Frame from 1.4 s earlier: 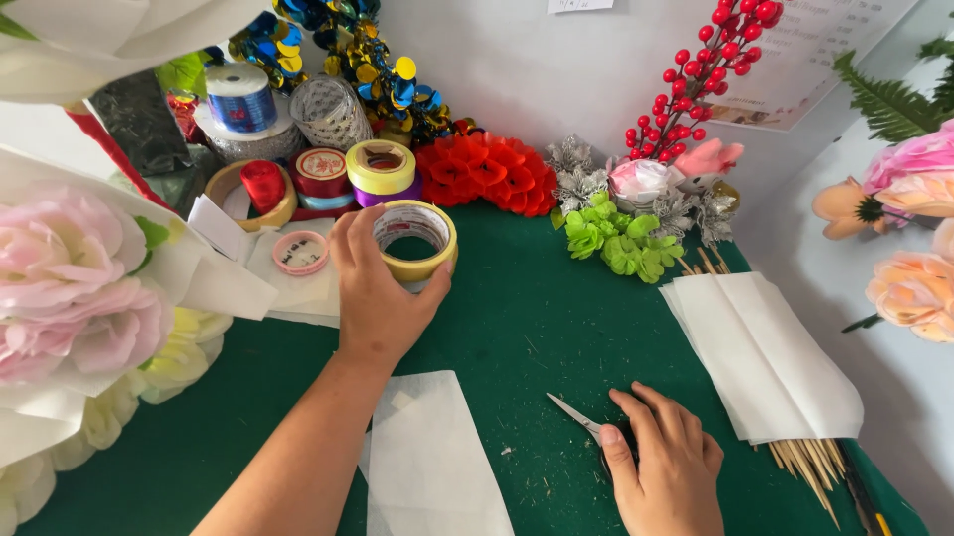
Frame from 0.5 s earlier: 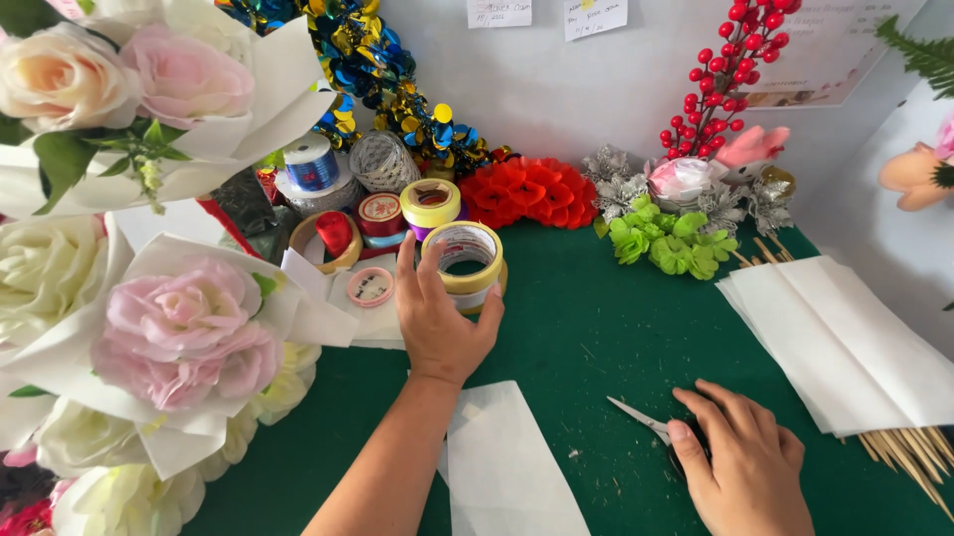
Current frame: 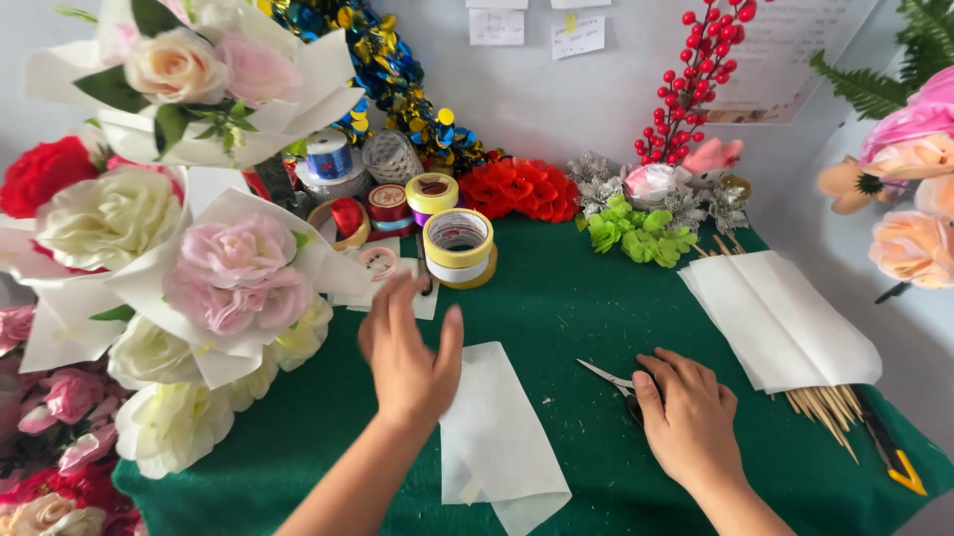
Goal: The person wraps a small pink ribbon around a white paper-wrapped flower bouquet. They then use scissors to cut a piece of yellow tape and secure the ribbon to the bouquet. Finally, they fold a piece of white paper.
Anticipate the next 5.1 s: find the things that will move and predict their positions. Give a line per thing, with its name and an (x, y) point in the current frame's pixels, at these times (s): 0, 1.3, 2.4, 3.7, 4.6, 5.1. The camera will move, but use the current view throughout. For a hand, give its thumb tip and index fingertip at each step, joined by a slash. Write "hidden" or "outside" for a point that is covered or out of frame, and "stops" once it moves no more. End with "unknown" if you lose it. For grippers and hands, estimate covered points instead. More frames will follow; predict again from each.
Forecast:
folded white paper sheet: (498, 435) (533, 427) (519, 388) (518, 425) (525, 427) (532, 413)
left hand: (451, 313)/(424, 281) (492, 404)/(508, 378) (511, 402)/(480, 339) (493, 393)/(499, 398) (505, 381)/(517, 391) (514, 397)/(520, 393)
right hand: (639, 377)/(639, 361) (573, 385)/(594, 318) (523, 411)/(511, 350) (518, 384)/(521, 387) (530, 374)/(519, 376) (540, 372)/(538, 373)

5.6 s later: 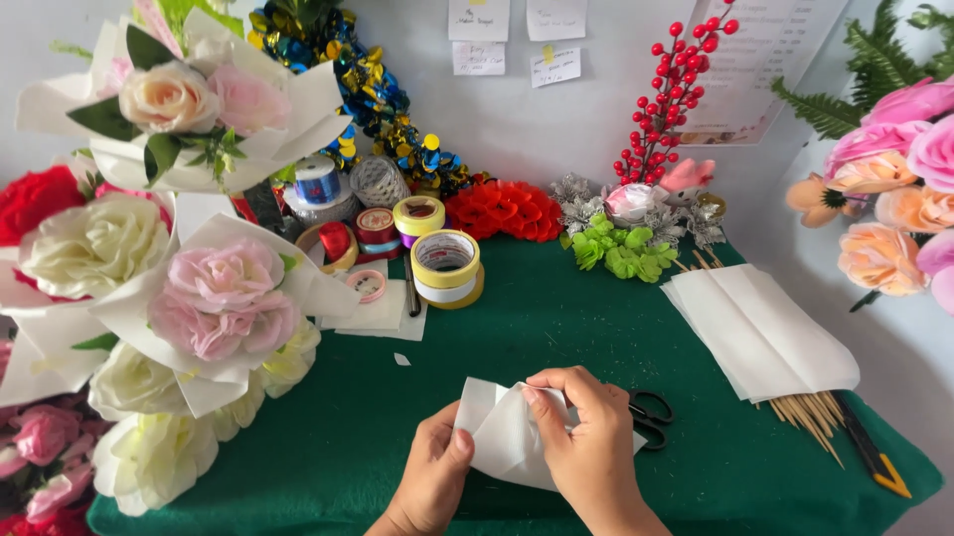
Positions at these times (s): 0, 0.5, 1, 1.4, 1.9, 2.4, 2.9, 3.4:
left hand: (466, 428)/(509, 416) (519, 427)/(517, 419) (502, 432)/(501, 420) (494, 413)/(490, 413) (500, 418)/(497, 420) (503, 422)/(495, 418) (478, 429)/(487, 429) (458, 423)/(467, 422)
right hand: (531, 389)/(530, 387) (532, 409)/(528, 397) (526, 407)/(533, 380) (520, 397)/(525, 378) (520, 411)/(529, 390) (523, 409)/(529, 388) (561, 441)/(572, 388) (562, 457)/(568, 416)

